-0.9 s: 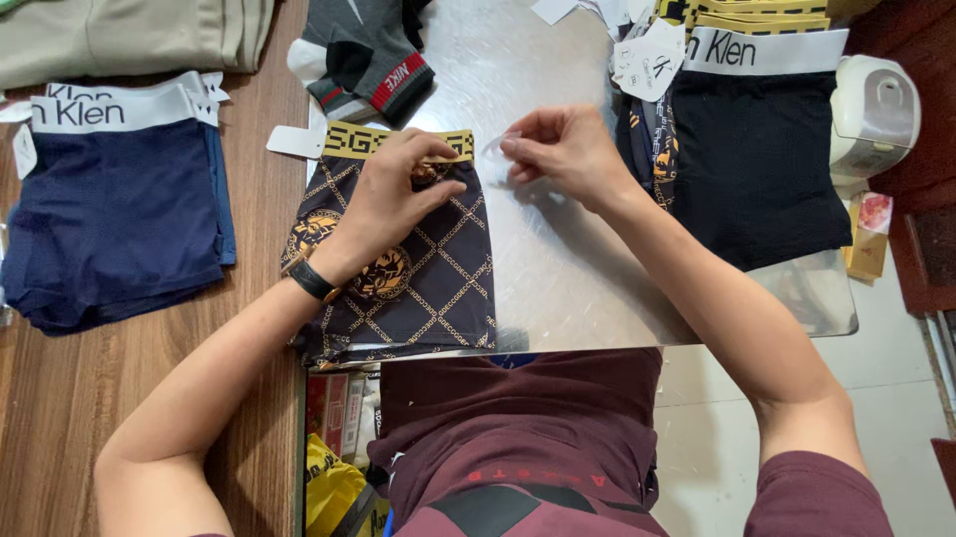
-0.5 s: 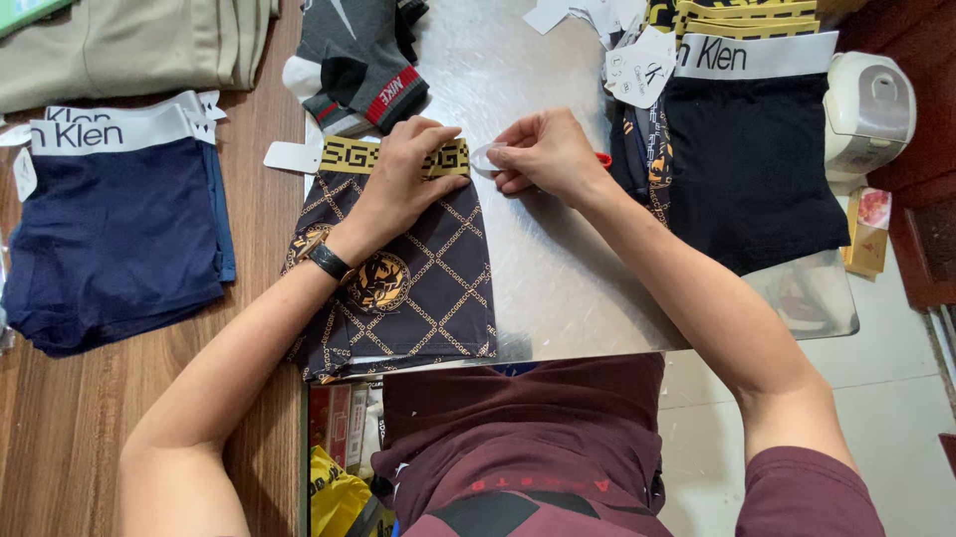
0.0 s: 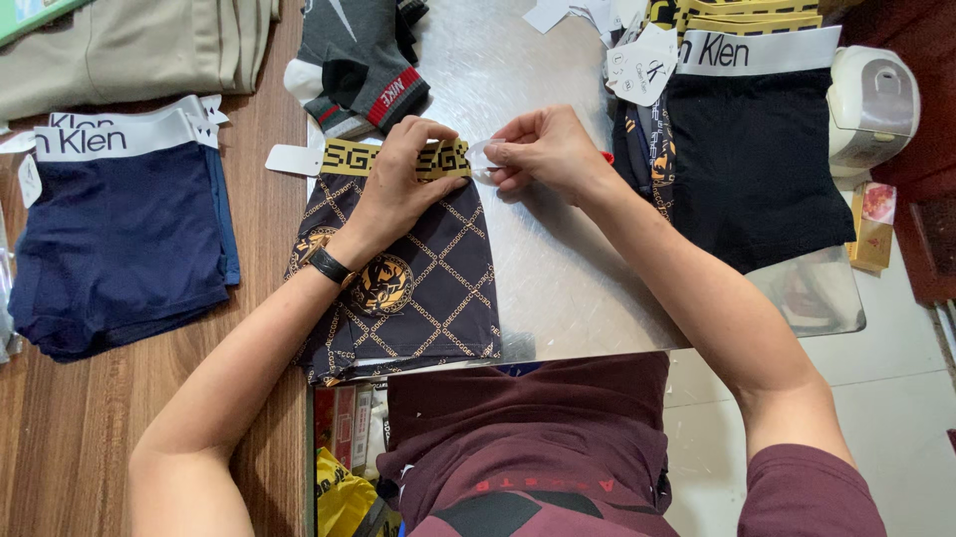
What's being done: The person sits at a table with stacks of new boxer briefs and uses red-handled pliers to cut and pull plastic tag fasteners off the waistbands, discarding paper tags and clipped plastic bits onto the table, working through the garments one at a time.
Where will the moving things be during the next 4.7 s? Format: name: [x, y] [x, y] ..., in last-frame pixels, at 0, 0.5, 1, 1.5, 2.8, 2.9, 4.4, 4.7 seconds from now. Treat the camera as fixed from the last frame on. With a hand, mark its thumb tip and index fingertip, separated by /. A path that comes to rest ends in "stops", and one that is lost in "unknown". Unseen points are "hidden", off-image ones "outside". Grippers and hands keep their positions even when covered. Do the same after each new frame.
gold-chain patterned boxer briefs: [403, 263] [401, 263] [394, 259] [184, 278] [156, 233] [155, 231] [112, 227] [112, 227]
black boxer briefs with white waistband: [754, 146] [754, 146] [754, 146] [754, 146] [754, 146] [747, 161] [499, 139] [464, 122]
left hand: [461, 182]/[450, 137] [458, 175]/[449, 138] [418, 171]/[406, 135] [7, 264]/outside unknown
right hand: [488, 145]/[491, 148] [475, 135]/[478, 138] [461, 157]/[443, 116] [261, 235]/[203, 138] [727, 30]/[736, 17] [816, 30]/[845, 18] [786, 34]/outside [582, 171]/[566, 152]

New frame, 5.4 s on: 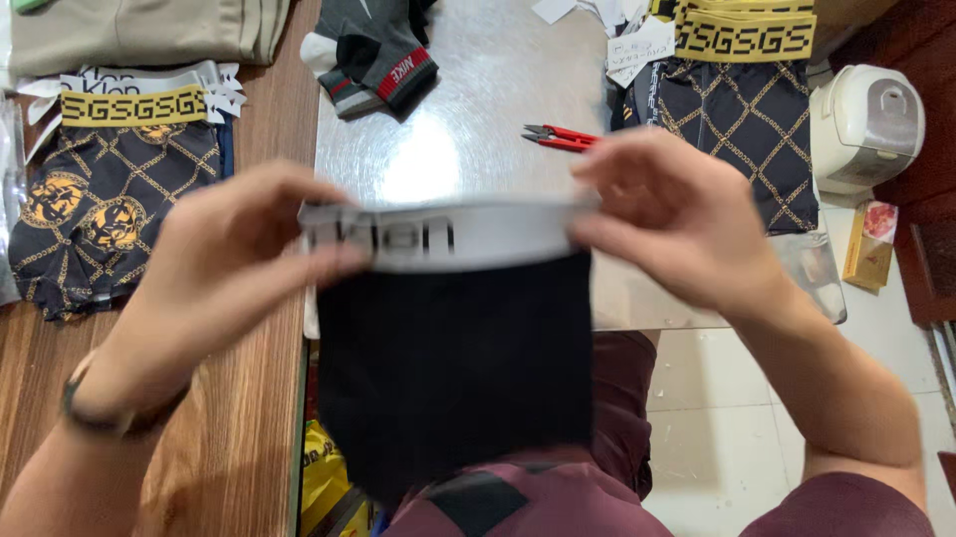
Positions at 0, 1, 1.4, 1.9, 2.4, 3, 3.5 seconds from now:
black boxer briefs with white waistband: [453, 343] [449, 223] stops
small white paper slip: hidden [557, 1] [539, 18] [506, 127] [496, 142] stops
stack of grey Nike socks: [370, 52] [370, 52] [370, 52] outside outside outside outside
left hand: [344, 265]/[350, 216] [464, 415]/[498, 330] [440, 261]/[438, 191] [427, 32]/outside outside [492, 142]/[491, 142] [479, 147]/[481, 136]
right hand: [587, 238]/[583, 183] [561, 9]/outside [527, 33]/[529, 7] [500, 141]/[496, 112] [491, 158]/[486, 129] [493, 166]/[490, 118] [511, 141]/[504, 118]

